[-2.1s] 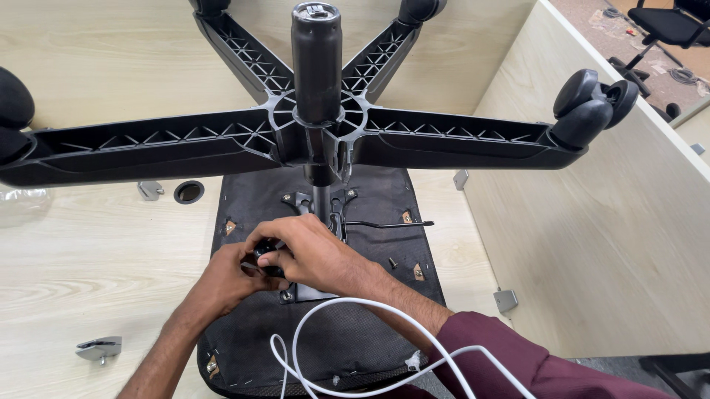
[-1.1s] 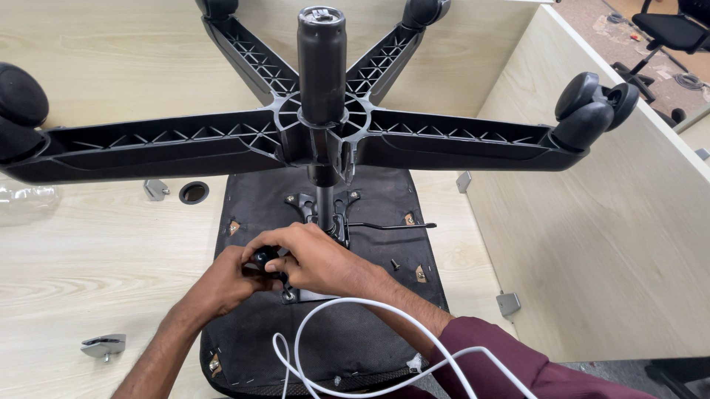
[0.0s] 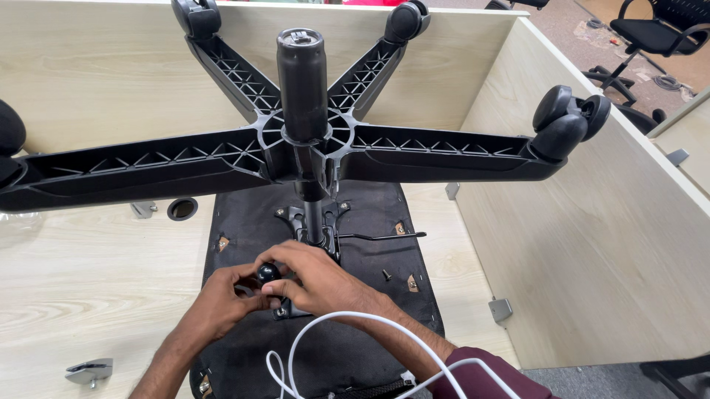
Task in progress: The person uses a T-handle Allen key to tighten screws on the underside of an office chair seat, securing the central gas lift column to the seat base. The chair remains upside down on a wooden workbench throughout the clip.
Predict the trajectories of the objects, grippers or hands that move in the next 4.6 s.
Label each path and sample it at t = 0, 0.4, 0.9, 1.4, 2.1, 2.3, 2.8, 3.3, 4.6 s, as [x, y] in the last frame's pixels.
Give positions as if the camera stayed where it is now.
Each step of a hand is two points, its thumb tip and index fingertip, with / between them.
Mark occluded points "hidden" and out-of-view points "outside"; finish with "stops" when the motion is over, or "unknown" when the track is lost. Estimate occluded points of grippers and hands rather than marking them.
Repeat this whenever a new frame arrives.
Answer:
right hand: [263, 288]/[258, 271] [255, 308]/[264, 266] [270, 277]/[252, 251] [256, 274]/[244, 257] [258, 269]/[258, 257] [262, 263]/[250, 256] [272, 271]/[258, 257] [266, 267]/[264, 257] [262, 264]/[249, 258]

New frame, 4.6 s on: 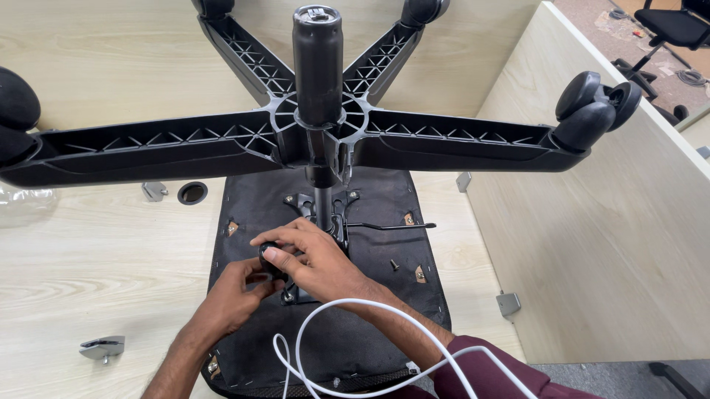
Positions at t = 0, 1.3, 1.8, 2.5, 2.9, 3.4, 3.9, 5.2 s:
black-handled screwdriver: [274, 264] [285, 254] [273, 257] [264, 258] [274, 265] [271, 268] [273, 263] [274, 262]
right hand: [269, 251]/[256, 245] [285, 244]/[285, 220] [268, 244]/[260, 232] [261, 255]/[255, 244] [270, 259]/[247, 247] [261, 262]/[249, 252] [254, 271]/[262, 252] [261, 271]/[262, 250]

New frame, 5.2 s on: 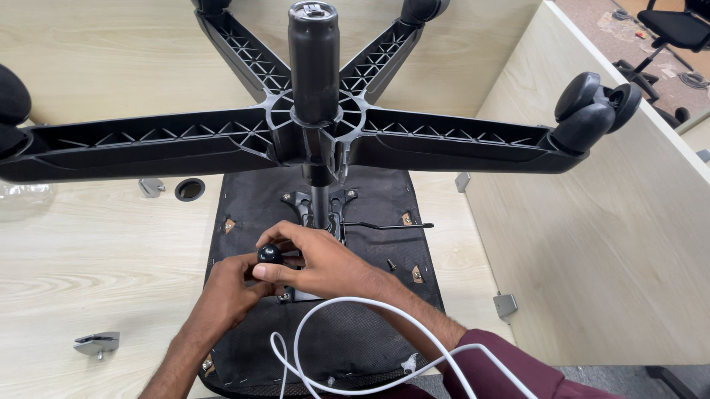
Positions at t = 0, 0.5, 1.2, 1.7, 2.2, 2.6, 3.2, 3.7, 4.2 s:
black-handled screwdriver: [273, 262] [273, 272] [294, 262] [314, 271] [318, 289] [323, 287] [362, 233] [365, 242] [394, 264]
small dark screw: [285, 296] [285, 299] [283, 297] [295, 273] [347, 266] [382, 261] stops
left hand: [278, 283]/[276, 273] [277, 293]/[277, 276] [286, 302]/[281, 299] [289, 273]/[288, 277] [333, 272]/[333, 271] [338, 266]/[340, 261] [329, 272]/[329, 259] [358, 285]/[355, 284] [330, 306]/[322, 284]
right hand: [260, 271]/[262, 249] [268, 270]/[245, 259] [296, 253]/[277, 244] [307, 249]/[301, 237] [303, 300]/[293, 286] [310, 299]/[299, 286] [365, 208]/[372, 184] [353, 242]/[364, 226] [381, 254]/[392, 263]

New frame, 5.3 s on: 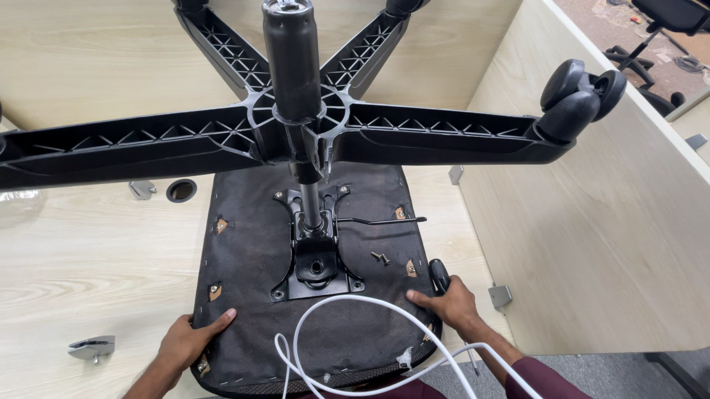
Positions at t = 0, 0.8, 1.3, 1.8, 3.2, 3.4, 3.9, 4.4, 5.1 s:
black-handled screwdriver: [446, 294] [444, 290] [443, 291] [449, 251] [446, 248] [449, 248] [430, 230] stops
left hand: [233, 313]/[206, 334] [230, 306]/[214, 319] [229, 304]/[210, 317] [247, 283]/[206, 274] [409, 225]/[405, 223] [414, 226]/[413, 225] [442, 231]/[449, 217] [439, 230]/[437, 210] [433, 225]/[438, 213]
right hand: [410, 294]/[444, 289] [415, 285]/[424, 291] [414, 282]/[437, 281] [433, 239]/[448, 246] [430, 250]/[438, 248] [432, 250]/[440, 247] [420, 239]/[433, 227] [425, 235]/[435, 227] [430, 240]/[435, 219]

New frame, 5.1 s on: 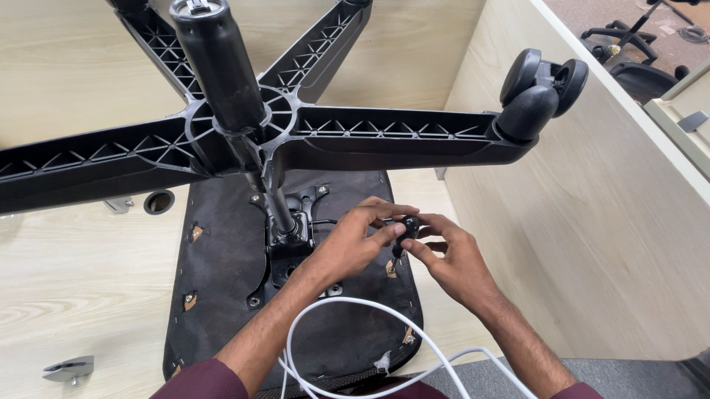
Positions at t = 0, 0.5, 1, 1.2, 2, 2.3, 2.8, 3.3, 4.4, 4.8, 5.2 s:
left hand: [404, 229]/[411, 215] [416, 241]/[404, 218] [420, 240]/[408, 220] [418, 227]/[420, 213] [419, 228]/[408, 219] [419, 232]/[416, 221] [413, 222]/[411, 213] [411, 222]/[412, 204] [409, 221]/[413, 209] [409, 226]/[418, 210] [415, 220]/[417, 209]

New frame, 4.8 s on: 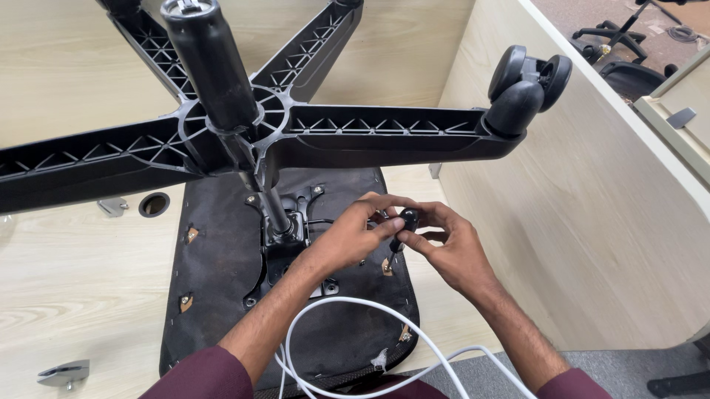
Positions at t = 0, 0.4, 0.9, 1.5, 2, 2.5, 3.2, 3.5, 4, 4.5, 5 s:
left hand: [403, 222]/[412, 206] [408, 216]/[411, 206] [408, 214]/[412, 202] [404, 222]/[409, 208] [405, 220]/[406, 209] [401, 215]/[405, 210] [413, 229]/[408, 210] [412, 233]/[399, 211] [416, 220]/[405, 211] [407, 217]/[406, 209] [408, 229]/[397, 211]

